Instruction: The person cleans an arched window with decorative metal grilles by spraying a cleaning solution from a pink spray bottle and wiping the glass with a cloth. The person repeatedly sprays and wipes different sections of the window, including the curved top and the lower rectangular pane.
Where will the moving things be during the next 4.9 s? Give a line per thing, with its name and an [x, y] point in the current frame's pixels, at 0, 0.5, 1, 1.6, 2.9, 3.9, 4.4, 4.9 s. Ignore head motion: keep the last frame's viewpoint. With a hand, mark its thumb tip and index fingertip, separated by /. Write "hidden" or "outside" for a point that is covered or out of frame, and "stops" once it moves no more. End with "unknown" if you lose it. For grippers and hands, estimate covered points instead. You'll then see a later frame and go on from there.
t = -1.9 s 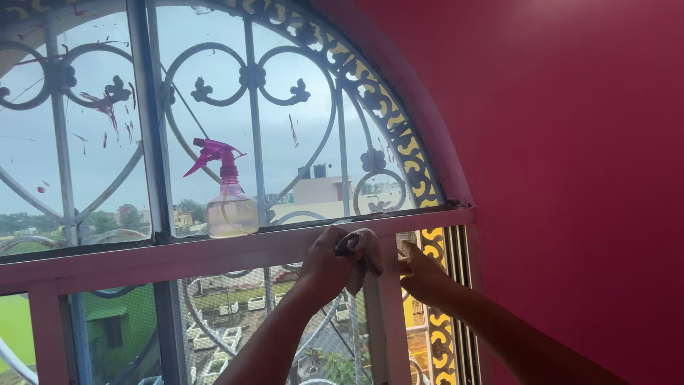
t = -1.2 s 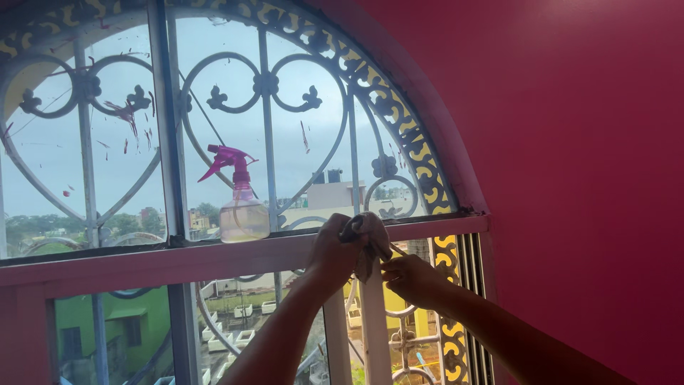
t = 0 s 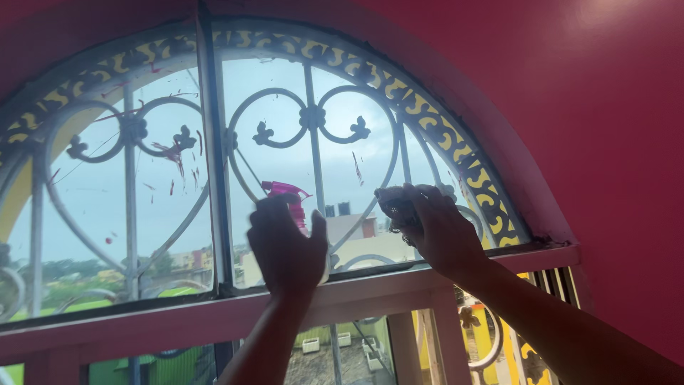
pink spray bottle: [297, 214] [308, 235] [305, 234] stops
dark cleaning cloth: [399, 209] [386, 206] [407, 160] [380, 206] [356, 239] [439, 185] [373, 230] [420, 204]
left hand: [318, 214]/[293, 201] [309, 216]/[277, 187] [307, 217]/[284, 204] stops
right hand: [404, 237]/[410, 186] [399, 220]/[392, 184] [413, 169]/[404, 146] [389, 219]/[372, 211] [365, 248]/[347, 233] [433, 199]/[428, 178] [381, 241]/[363, 222] [418, 213]/[406, 200]

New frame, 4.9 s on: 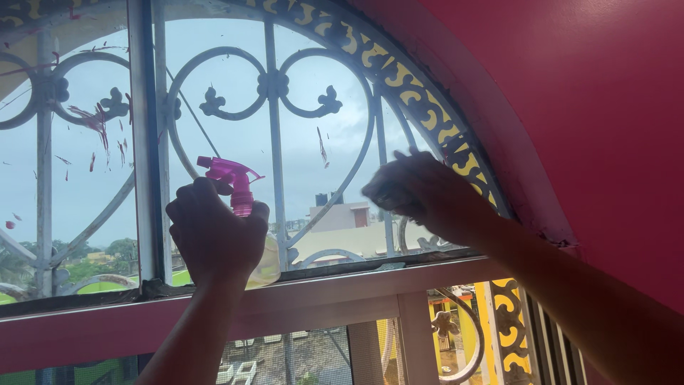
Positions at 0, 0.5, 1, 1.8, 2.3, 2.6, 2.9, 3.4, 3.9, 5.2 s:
pink spray bottle: [248, 219] [250, 224] [249, 223] [298, 213] [310, 214] [325, 205] [309, 231] stops
dark cleaning cloth: [389, 192] [439, 203] [430, 227] [448, 137] [435, 148] [444, 158] [444, 160] [417, 128] [394, 103] [402, 109]
left hand: [254, 206]/[223, 189] [254, 205]/[220, 187] [248, 206]/[220, 192] [305, 194]/[275, 191] [310, 197]/[268, 192] [316, 189]/[284, 172] [338, 191]/[317, 165] [283, 139]/[259, 113] [245, 155]/[246, 135] [221, 175]/[239, 156]
right hand: [386, 203]/[373, 187] [432, 218]/[424, 199] [436, 233]/[435, 213] [452, 145]/[434, 135] [451, 168]/[428, 147] [461, 169]/[444, 150] [459, 173]/[445, 149] [417, 136]/[409, 133] [401, 119]/[387, 97] [401, 114]/[400, 112]

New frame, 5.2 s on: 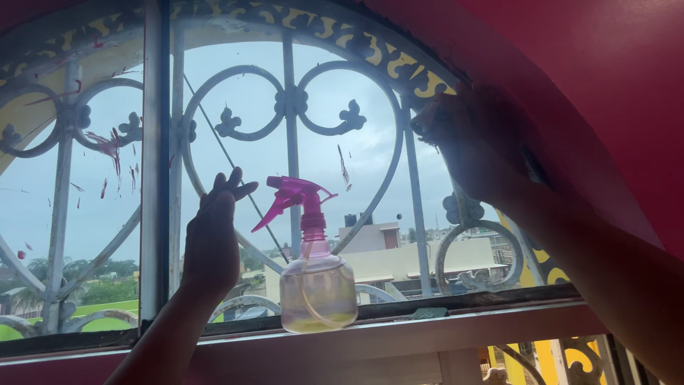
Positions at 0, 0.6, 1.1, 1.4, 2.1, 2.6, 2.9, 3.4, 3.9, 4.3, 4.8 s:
pink spray bottle: [315, 265] [315, 265] [328, 259] [329, 262] [329, 264] [332, 259] [336, 261] [331, 260] [325, 261] [326, 262] [327, 267]
dark cleaning cloth: [433, 123] [431, 148] [422, 110] [422, 124] [428, 162] [412, 114] [419, 145] [436, 134] [377, 102] [333, 137] [390, 110]
left hand: [230, 203]/[251, 181] [335, 201]/[266, 166] [322, 221]/[299, 173] [326, 220]/[292, 169] [324, 219]/[302, 176] [328, 217]/[307, 169] [326, 219]/[305, 174] stops
right hand: [432, 128]/[431, 126] [437, 160]/[422, 151] [418, 116]/[417, 109] [417, 132]/[410, 124] [431, 172]/[420, 168] [404, 128]/[398, 111] [416, 158]/[405, 151] [428, 143]/[428, 147] [376, 111]/[363, 101] [328, 148]/[319, 138] [391, 122]/[379, 120]

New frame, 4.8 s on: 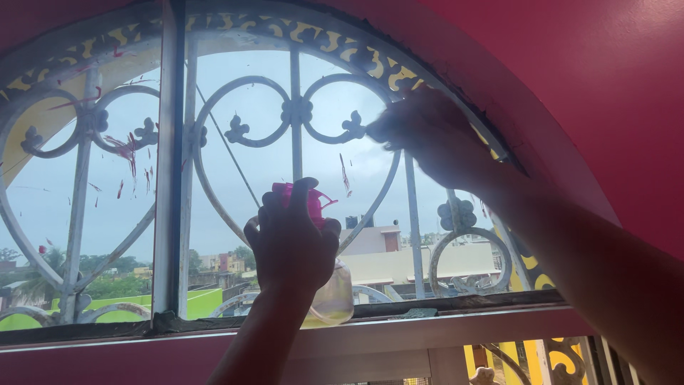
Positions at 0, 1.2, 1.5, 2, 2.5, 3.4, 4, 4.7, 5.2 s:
dark cleaning cloth: [389, 126] [307, 150] [358, 126] [423, 153] [447, 204] [429, 142] [362, 206] [459, 197] [422, 139]
right hand: [389, 137]/[378, 134] [311, 158]/[295, 155] [370, 130]/[346, 125] [415, 160]/[412, 156] [453, 223]/[434, 201] [434, 152]/[429, 134] [361, 226]/[338, 194] [463, 208]/[438, 188] [425, 147]/[415, 117]

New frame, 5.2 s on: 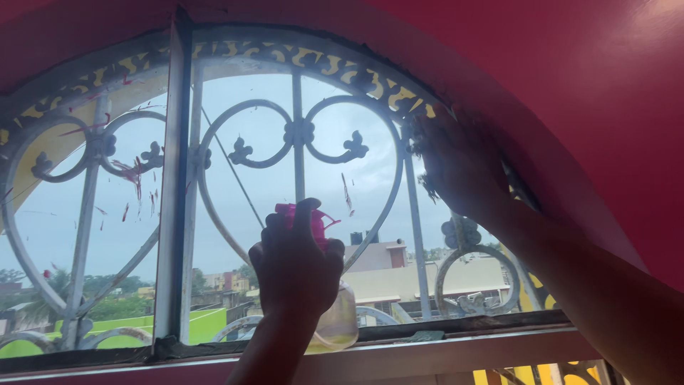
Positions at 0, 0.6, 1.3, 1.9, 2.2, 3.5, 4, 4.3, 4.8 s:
dark cleaning cloth: [427, 155] [334, 186] [420, 201] [376, 160] [319, 191] [429, 196] [367, 257] [392, 274] [459, 229]
right hand: [430, 162]/[420, 134] [329, 195]/[315, 173] [434, 220]/[409, 199] [375, 168]/[363, 146] [321, 198]/[302, 174] [430, 208]/[422, 191] [389, 273]/[346, 251] [405, 280]/[369, 269] [466, 237]/[442, 214]

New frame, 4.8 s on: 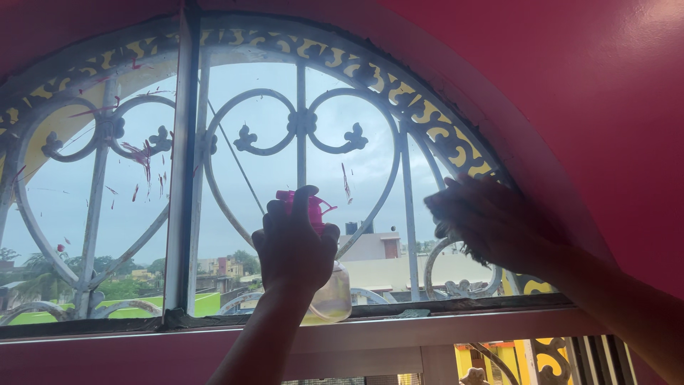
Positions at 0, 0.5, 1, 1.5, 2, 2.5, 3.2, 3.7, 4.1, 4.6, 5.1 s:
pink spray bottle: [326, 269] [328, 273] [329, 271] [326, 271] [326, 272] [324, 268] [324, 268] [324, 268] [348, 261] [409, 261] [408, 259]
dark cleaning cloth: [451, 219] [417, 256] [406, 166] [408, 230] [441, 177] [384, 195] [294, 136] [234, 175] [246, 169] [307, 174] [297, 166]
left hand: [330, 228]/[310, 189] [329, 231]/[310, 190] [328, 229]/[309, 190] [329, 231]/[309, 190] [327, 228]/[307, 188] [337, 221]/[280, 178] [290, 140]/[299, 130] [237, 166]/[205, 158] [240, 168]/[227, 152] [299, 184]/[302, 157] [295, 188]/[295, 153]
right hand: [457, 227]/[436, 205] [428, 266]/[395, 252] [411, 169]/[396, 145] [431, 244]/[396, 223] [460, 188]/[449, 162] [408, 211]/[369, 183] [300, 156]/[311, 130] [309, 215]/[345, 176] [334, 214]/[337, 212] [387, 215]/[401, 199] [391, 222]/[394, 205]

